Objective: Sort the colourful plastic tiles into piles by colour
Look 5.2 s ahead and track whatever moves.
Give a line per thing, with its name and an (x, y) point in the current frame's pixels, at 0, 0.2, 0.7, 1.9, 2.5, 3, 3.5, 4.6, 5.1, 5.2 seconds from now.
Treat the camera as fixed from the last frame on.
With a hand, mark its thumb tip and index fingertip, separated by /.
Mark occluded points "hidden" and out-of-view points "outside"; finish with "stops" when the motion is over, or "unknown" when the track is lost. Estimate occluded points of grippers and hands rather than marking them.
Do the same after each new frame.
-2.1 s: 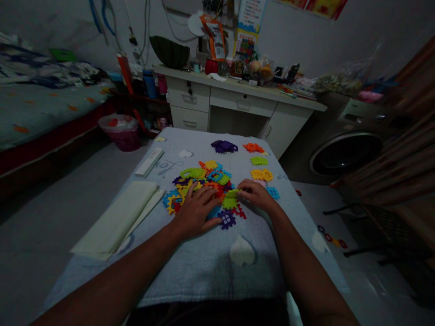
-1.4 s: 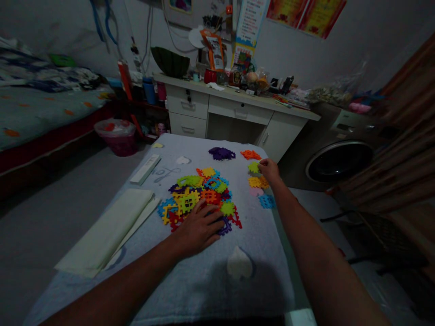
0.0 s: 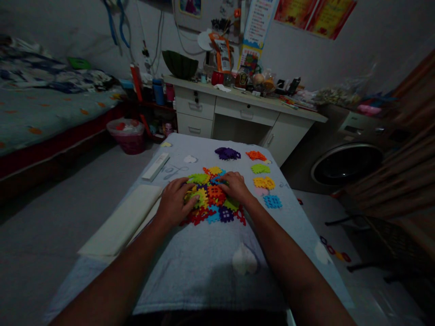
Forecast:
blue open-frame tile: (219, 179) (235, 176) (282, 197) (276, 200) (276, 200) (276, 200) (276, 200) (276, 200) hidden hidden
lime green tile: (231, 205) (231, 205) (231, 205) (233, 204) (248, 186) (269, 167) (266, 167) (266, 167) hidden hidden
lime green tile: hidden (225, 184) (225, 184) (225, 184) (225, 184) (225, 184) (225, 184) (226, 182) (265, 164) (266, 164)
right hand: (220, 186)/(218, 182) (240, 175)/(236, 175) (287, 190)/(284, 192) (236, 215)/(234, 207) (255, 186)/(253, 186) (273, 167)/(272, 168) unknown

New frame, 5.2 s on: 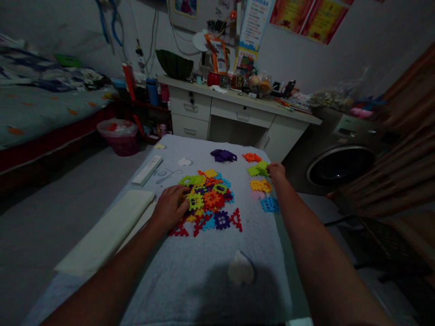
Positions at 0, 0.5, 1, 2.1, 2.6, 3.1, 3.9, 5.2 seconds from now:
lime green open-frame tile: (220, 188) (220, 188) (220, 188) (263, 169) stops
yellow tile: (211, 173) (211, 173) (211, 173) (211, 173) (211, 173) (211, 173) (210, 172) (265, 186)
right hand: (266, 165)/(267, 164) (259, 169)/(261, 168) (243, 170)/(242, 169) (270, 168)/(268, 168) unknown

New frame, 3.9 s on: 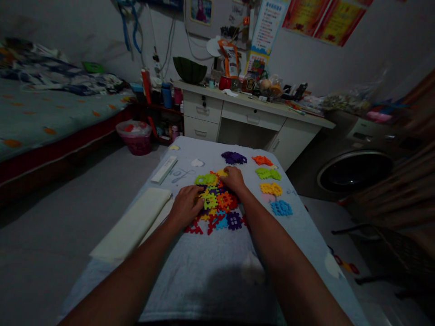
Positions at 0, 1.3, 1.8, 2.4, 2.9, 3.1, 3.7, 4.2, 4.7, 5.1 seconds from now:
yellow tile: (222, 173) (276, 189) (276, 189) (276, 189) (276, 189) (276, 189) hidden hidden hidden hidden
blue square window tile: hidden (237, 187) (238, 187) (264, 186) (278, 204) (275, 205) (275, 204) (277, 207) stops
blue square tile: hidden hidden hidden (244, 198) (244, 198) (244, 198) (244, 198) (245, 197) (263, 190) (291, 203)
right hand: (221, 177)/(223, 171) (244, 189)/(239, 182) (243, 191)/(240, 182) (271, 187)/(268, 178) (285, 203)/(282, 199) (282, 205)/(278, 202) (271, 202)/(267, 200) (245, 205)/(242, 187) (267, 196)/(264, 186) (294, 206)/(297, 205)

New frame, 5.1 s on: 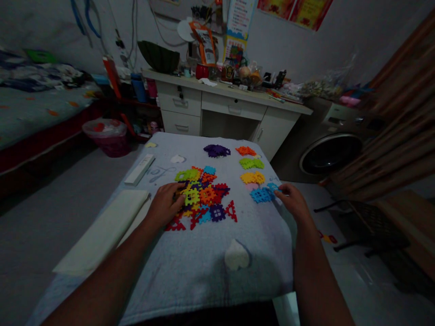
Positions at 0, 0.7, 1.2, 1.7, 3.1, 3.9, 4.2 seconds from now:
blue solid tile: (209, 169) (209, 169) (209, 169) (209, 169) hidden (256, 195) (256, 195)
right hand: (275, 191)/(278, 190) (278, 184)/(275, 184) (224, 171)/(222, 177) (208, 173)/(209, 167) (243, 194)/(241, 186) (228, 189)/(224, 184) (229, 183)/(230, 181)

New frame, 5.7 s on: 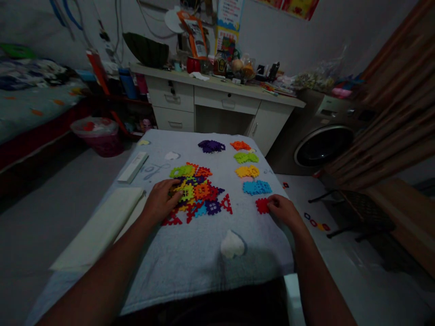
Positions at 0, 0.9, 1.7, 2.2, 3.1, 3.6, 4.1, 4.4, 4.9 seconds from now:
red triangular tile: (226, 204) (226, 203) (260, 202) (271, 206) (270, 206) (270, 206) hidden hidden hidden
red square window tile: (213, 193) (213, 193) (213, 193) (213, 193) (213, 194) (222, 194) (259, 205) stops
right hand: (268, 205)/(267, 204) (234, 210)/(235, 205) (268, 209)/(264, 203) (273, 210)/(272, 204) (210, 202)/(210, 187) (228, 201)/(221, 188) (262, 214)/(260, 202) (264, 213)/(259, 203) (224, 197)/(217, 191)

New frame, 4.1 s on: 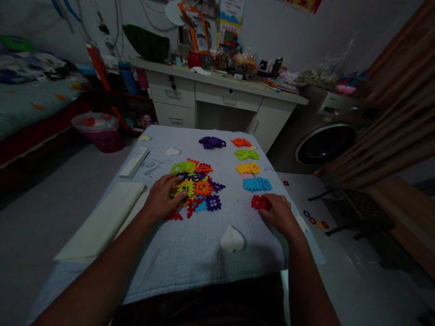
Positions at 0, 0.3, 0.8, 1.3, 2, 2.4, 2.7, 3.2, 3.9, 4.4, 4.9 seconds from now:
purple triangular tile: (218, 187) (218, 187) (217, 187) (217, 181) (218, 147) (217, 145) (217, 145) (214, 146) (214, 146) hidden hidden
purple square window tile: (213, 203) (213, 203) (213, 203) (213, 203) (213, 203) (213, 203) (213, 203) (213, 203) (213, 197) (216, 145) (210, 140)
left hand: (185, 191)/(183, 180) (181, 190)/(179, 180) (182, 192)/(178, 181) (188, 193)/(184, 181) (184, 189)/(185, 179) (178, 192)/(185, 179) (182, 188)/(182, 176) (183, 186)/(183, 176) (189, 193)/(184, 175) (190, 215)/(189, 180) (192, 207)/(190, 179)
right hand: (262, 210)/(261, 198) (264, 209)/(259, 199) (225, 193)/(217, 187) (224, 188)/(219, 181) (222, 154)/(222, 152) (220, 154)/(217, 151) (221, 155)/(217, 152) (215, 201)/(215, 191) (220, 197)/(218, 191) (218, 149)/(218, 146) (217, 141)/(213, 137)

